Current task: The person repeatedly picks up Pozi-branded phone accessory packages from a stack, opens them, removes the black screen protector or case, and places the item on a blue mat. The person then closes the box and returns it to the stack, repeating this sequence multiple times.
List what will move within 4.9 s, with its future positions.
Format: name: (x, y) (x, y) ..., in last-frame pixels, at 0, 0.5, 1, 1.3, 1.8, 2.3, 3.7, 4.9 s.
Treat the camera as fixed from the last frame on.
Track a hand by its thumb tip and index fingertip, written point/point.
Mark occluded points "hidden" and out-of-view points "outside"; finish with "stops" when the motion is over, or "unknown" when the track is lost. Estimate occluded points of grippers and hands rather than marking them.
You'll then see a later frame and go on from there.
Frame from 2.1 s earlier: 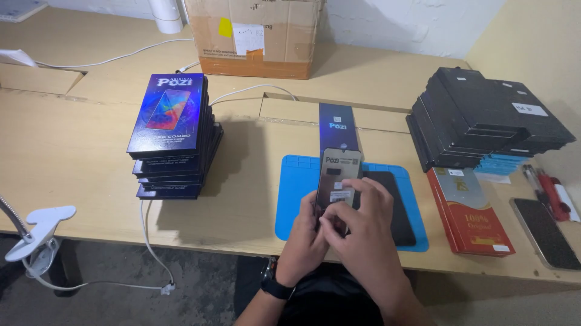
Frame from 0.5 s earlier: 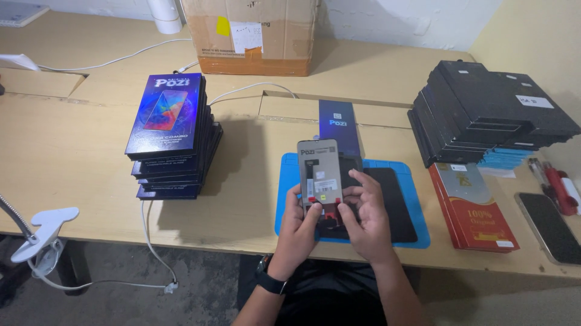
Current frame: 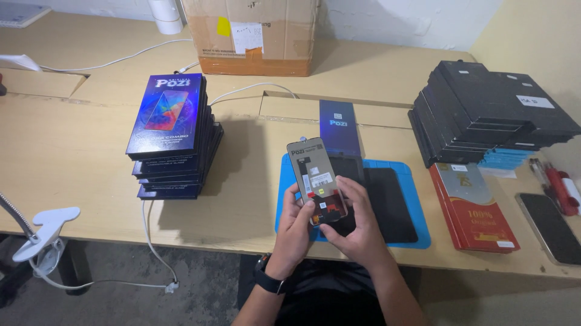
Pozi phone replacement screen: (317, 181) (319, 182) (321, 188) (322, 191) (323, 194) (323, 198) (320, 194) (315, 191)
left hand: (311, 201)/(310, 180) (312, 201)/(312, 180) (311, 199)/(314, 177) (311, 200)/(317, 181) (312, 202)/(318, 183) (314, 207)/(316, 188) (315, 211)/(300, 185) (310, 213)/(307, 184)
right hand: (322, 225)/(336, 182) (330, 220)/(340, 182) (338, 216)/(340, 187) (343, 214)/(340, 189) (343, 216)/(341, 193) (346, 218)/(340, 197) (318, 235)/(336, 193) (342, 233)/(330, 215)

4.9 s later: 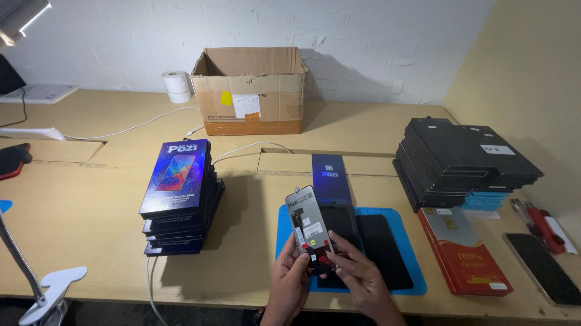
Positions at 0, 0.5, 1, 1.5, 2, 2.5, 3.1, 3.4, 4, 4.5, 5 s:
Pozi phone replacement screen: (311, 231) (321, 235) (334, 248) (346, 260) (349, 265) (348, 264) (340, 243) (347, 244) (360, 242) (360, 249) (349, 264)
left hand: (308, 252)/(304, 225) (315, 253)/(319, 226) (317, 261)/(328, 229) (319, 269)/(338, 237) (319, 268)/(342, 242) (320, 267)/(340, 241) (326, 260)/(331, 234) (335, 267)/(335, 230) (352, 289)/(355, 257) (356, 298)/(364, 294) (355, 301)/(362, 295)
right hand: (338, 269)/(325, 252) (338, 273)/(328, 280) (345, 262)/(334, 259) (376, 255)/(371, 248) (389, 257)/(386, 246) (389, 253)/(379, 235) (353, 252)/(367, 218) (351, 252)/(367, 215) (365, 247)/(369, 217) (362, 253)/(361, 220) (351, 268)/(348, 224)

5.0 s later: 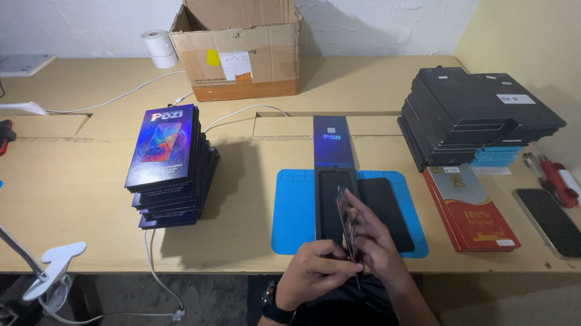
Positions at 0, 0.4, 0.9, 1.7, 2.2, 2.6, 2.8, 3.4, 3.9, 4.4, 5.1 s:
Pozi phone replacement screen: (349, 234) (340, 243) (345, 239) (338, 246) (334, 252) (334, 252) (336, 248) (354, 215) (364, 218) (337, 205) (346, 208)
left hand: (355, 271)/(362, 266) (342, 258)/(345, 257) (352, 270)/(349, 252) (332, 252)/(329, 244) (309, 250)/(304, 237) (310, 250)/(312, 230) (313, 247)/(310, 224) (335, 248)/(337, 228) (326, 237)/(338, 226) (302, 220)/(305, 232) (310, 229)/(316, 228)
right hand: (351, 237)/(348, 193) (344, 245)/(333, 203) (347, 239)/(341, 197) (342, 243)/(331, 203) (346, 254)/(321, 214) (345, 254)/(325, 215) (341, 246)/(328, 207) (356, 224)/(371, 184) (372, 220)/(380, 188) (389, 206)/(383, 196) (388, 207)/(387, 200)

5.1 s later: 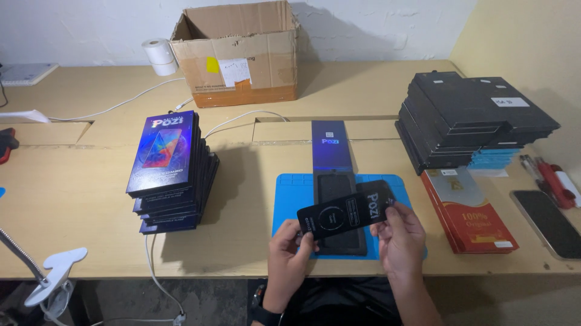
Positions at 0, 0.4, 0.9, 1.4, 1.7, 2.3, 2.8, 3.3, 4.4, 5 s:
Pozi phone replacement screen: (347, 211) (343, 207) (340, 207) (335, 204) (331, 202) (327, 200) (325, 201) (326, 203) (328, 204) (332, 209)
left hand: (311, 232)/(317, 231) (308, 224)/(309, 200) (308, 224)/(306, 202) (304, 222)/(294, 196) (299, 222)/(301, 200) (294, 219)/(298, 204) (289, 218)/(284, 196) (290, 219)/(285, 198) (291, 219)/(288, 200) (295, 222)/(292, 201)
right hand: (389, 210)/(388, 203) (384, 210)/(384, 208) (378, 210)/(382, 209) (371, 217)/(371, 211) (366, 224)/(365, 216) (370, 227)/(364, 224) (374, 225)/(370, 225) (373, 227)/(370, 228) (377, 227)/(373, 222) (388, 218)/(388, 209)

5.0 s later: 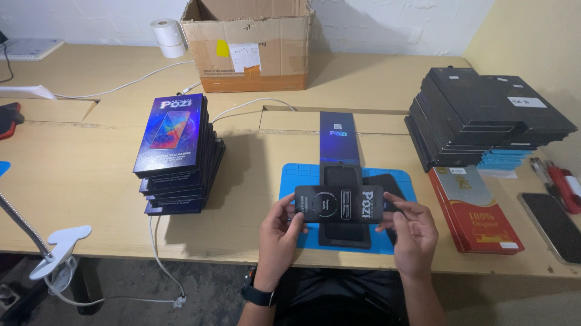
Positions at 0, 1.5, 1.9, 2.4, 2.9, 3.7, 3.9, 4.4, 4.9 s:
Pozi phone replacement screen: (339, 204) (331, 223) (326, 224) (324, 230) (329, 230) (340, 233) (341, 232) (338, 232) (338, 227)
left hand: (300, 214)/(298, 193) (290, 209)/(294, 225) (282, 207)/(287, 230) (282, 212)/(286, 234) (291, 214)/(284, 236) (299, 220)/(287, 244) (300, 221)/(296, 247) (299, 220)/(284, 240) (297, 217)/(283, 240)
right hand: (396, 215)/(396, 206) (382, 226)/(377, 221) (375, 228)/(371, 225) (370, 236)/(367, 233) (379, 226)/(375, 223) (390, 221)/(387, 219) (391, 220)/(389, 220) stops

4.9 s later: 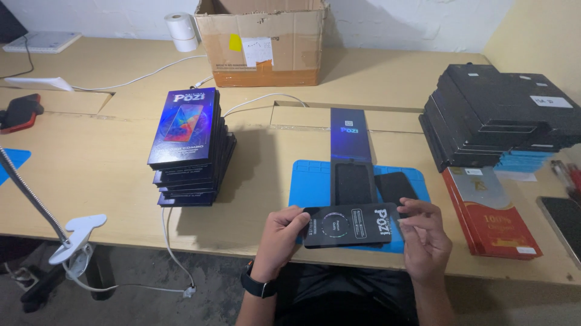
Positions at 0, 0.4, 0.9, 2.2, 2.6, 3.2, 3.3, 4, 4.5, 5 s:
Pozi phone replacement screen: (349, 225) (348, 225) (343, 220) (349, 203) (347, 204) (361, 216) (361, 217) (364, 223) (350, 201) (397, 201)
left hand: (308, 214)/(293, 236) (307, 211)/(291, 233) (304, 209)/(288, 230) (316, 219)/(321, 216) (314, 219)/(320, 216) (324, 228)/(327, 222) (324, 228)/(328, 222) (327, 232)/(331, 226) (323, 226)/(320, 212) (364, 233)/(359, 212)
right hand: (404, 224)/(402, 225) (402, 223)/(402, 220) (410, 216)/(408, 215) (344, 246)/(344, 201) (387, 225)/(391, 191) (390, 220)/(387, 219) (397, 217)/(390, 209) (416, 209)/(393, 190) (375, 231)/(366, 212) (397, 222)/(392, 201)

